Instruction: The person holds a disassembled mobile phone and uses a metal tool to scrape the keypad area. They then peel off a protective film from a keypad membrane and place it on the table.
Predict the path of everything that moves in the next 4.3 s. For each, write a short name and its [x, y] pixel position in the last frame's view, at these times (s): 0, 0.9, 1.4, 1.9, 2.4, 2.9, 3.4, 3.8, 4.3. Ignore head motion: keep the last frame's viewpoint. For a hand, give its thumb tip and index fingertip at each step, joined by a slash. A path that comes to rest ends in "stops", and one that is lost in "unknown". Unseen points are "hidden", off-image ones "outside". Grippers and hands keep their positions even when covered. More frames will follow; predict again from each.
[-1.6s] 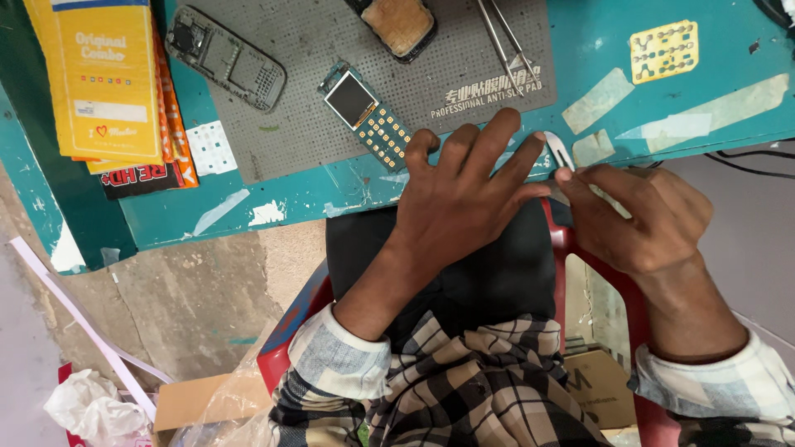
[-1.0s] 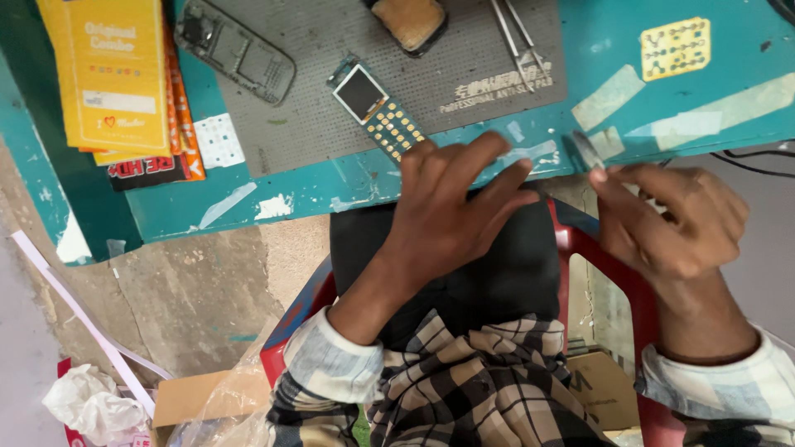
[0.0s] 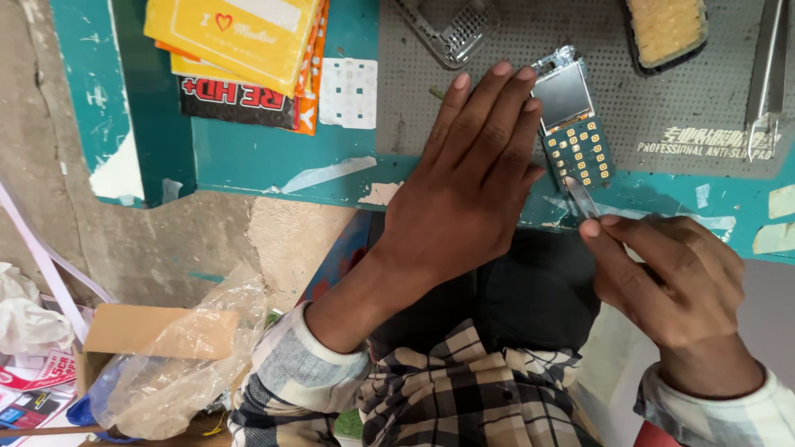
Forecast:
metal scalpel blade: [581, 200] [597, 196] [742, 216] [740, 225] [749, 222] [751, 228] [751, 222] [677, 236] [596, 177]
left hand: [537, 168]/[533, 102] [541, 172]/[544, 108] [563, 208]/[589, 182] [649, 248]/[646, 211] [641, 260]/[652, 201] [642, 269]/[642, 225] [628, 249]/[623, 223] [611, 234]/[627, 205] [507, 164]/[532, 98]
right hand: [614, 229]/[588, 223] [619, 226]/[607, 222] [772, 239]/[773, 240] [776, 237]/[763, 243] [784, 235]/[772, 239] [793, 248]/[786, 256] [784, 245]/[780, 249] [698, 257]/[709, 267] [629, 207]/[612, 205]

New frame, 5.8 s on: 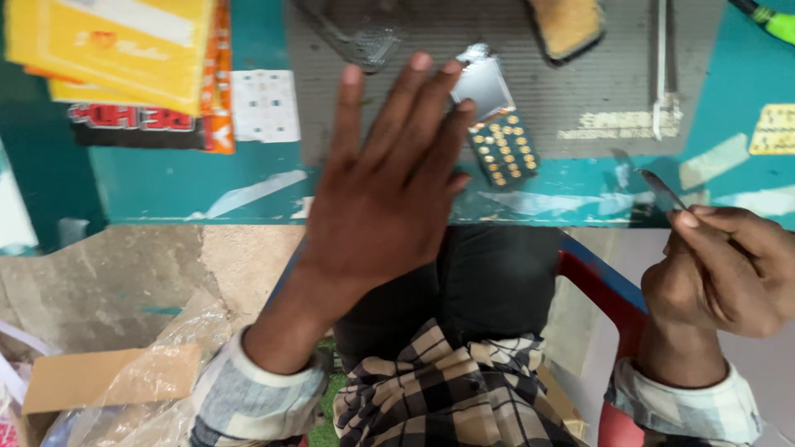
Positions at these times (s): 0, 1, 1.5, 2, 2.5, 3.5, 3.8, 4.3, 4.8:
metal scalpel blade: [663, 191] [633, 201] [522, 160] [519, 153] [529, 153] [675, 186] [693, 189] [532, 187] [527, 171]
left hand: [462, 174]/[462, 109] [459, 171]/[459, 110] [455, 168]/[449, 109] [455, 167]/[448, 109] [454, 164]/[448, 109] [447, 168]/[447, 111] [450, 169]/[450, 113] stops
right hand: [690, 211]/[679, 211] [658, 222]/[655, 223] [560, 186]/[535, 181] [557, 182]/[533, 174] [563, 181]/[545, 178] [701, 207]/[697, 206] [723, 215]/[723, 209] [559, 206]/[551, 213] [564, 188]/[545, 191]

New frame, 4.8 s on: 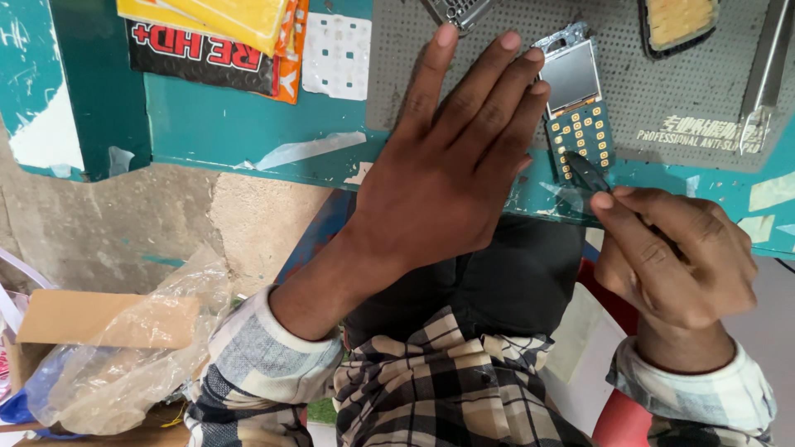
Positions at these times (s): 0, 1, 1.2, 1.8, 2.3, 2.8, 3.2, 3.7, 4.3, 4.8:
left hand: [515, 154]/[534, 87] [519, 156]/[533, 89] [519, 153]/[528, 92] [518, 157]/[532, 90] [515, 155]/[526, 95] [513, 158]/[534, 124] [513, 176]/[522, 155] [511, 178]/[529, 156] [515, 172]/[527, 149] [511, 173]/[525, 145]
right hand: [619, 195]/[603, 195] [626, 200]/[605, 190] [620, 195]/[605, 192] [623, 193]/[608, 190] [604, 194]/[600, 195] [614, 194]/[602, 194] [601, 191]/[599, 196] stops

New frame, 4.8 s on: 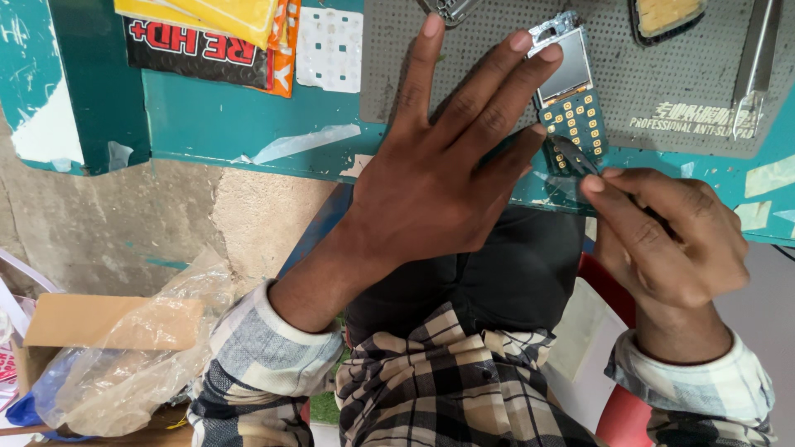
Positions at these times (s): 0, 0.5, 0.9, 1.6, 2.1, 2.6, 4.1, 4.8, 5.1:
metal scalpel blade: [573, 156] [674, 178] [751, 195] [777, 194] [606, 162] [585, 156] [582, 151] stops
left hand: [506, 163]/[519, 136] [515, 161]/[513, 140] [512, 165]/[517, 145] [510, 167]/[516, 144] [512, 153]/[518, 117] stops
right hand: [595, 182]/[593, 183] outside outside outside [646, 189]/[645, 186] [606, 191]/[594, 184] [606, 187]/[593, 179] [605, 184]/[595, 179] [603, 184]/[588, 179]

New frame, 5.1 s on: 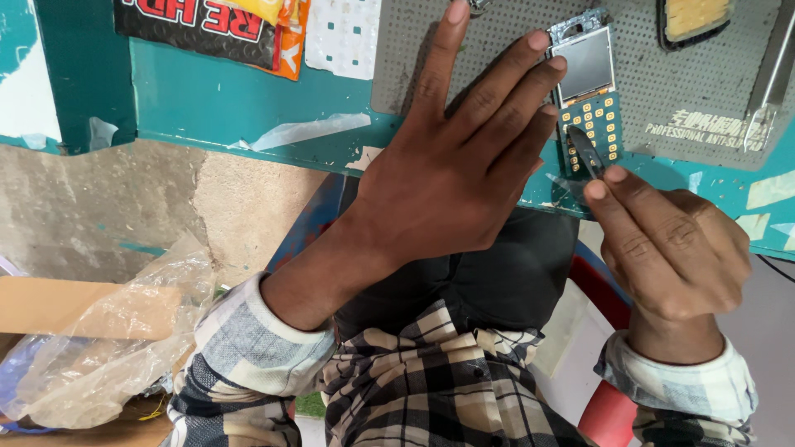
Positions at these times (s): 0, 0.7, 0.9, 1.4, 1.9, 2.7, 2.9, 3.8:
metal scalpel blade: [585, 151] [582, 154] [579, 153] [688, 185] [784, 190] [778, 199] [771, 203] [765, 210]
left hand: [516, 152]/[527, 115] [513, 151]/[527, 115] [512, 151]/[525, 115] [518, 152]/[527, 118] [512, 160]/[524, 129] [510, 160]/[523, 129] [506, 160]/[518, 126] [500, 158]/[513, 128]
right hand: [609, 189]/[595, 182] [604, 187]/[587, 182] [603, 186]/[590, 183] [740, 211]/[743, 210] outside outside outside/[781, 193] [793, 242]/[763, 197]

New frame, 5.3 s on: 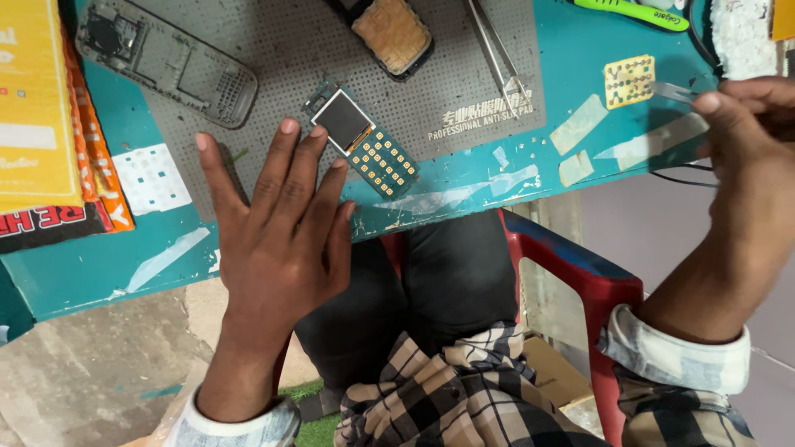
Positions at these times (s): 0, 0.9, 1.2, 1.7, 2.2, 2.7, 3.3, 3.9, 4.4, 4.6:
yellow and white keypad membrane: [630, 81] [628, 83] [623, 84] [644, 95] [464, 192] [458, 193] [462, 182] stops
left hand: [347, 198]/[341, 168] [343, 195]/[337, 165] [342, 196]/[337, 167] [351, 231]/[358, 224] [455, 241]/[470, 218] [455, 231]/[469, 221] [450, 247]/[439, 215] [457, 238]/[436, 193] stops
right hand: [711, 105]/[732, 89] [628, 111]/[660, 69] [652, 89]/[662, 72] [675, 144]/[682, 131] [487, 221]/[482, 218] [479, 226]/[472, 218] [489, 210]/[487, 207] [487, 224]/[491, 211] [578, 157]/[579, 142] [554, 159]/[549, 149]

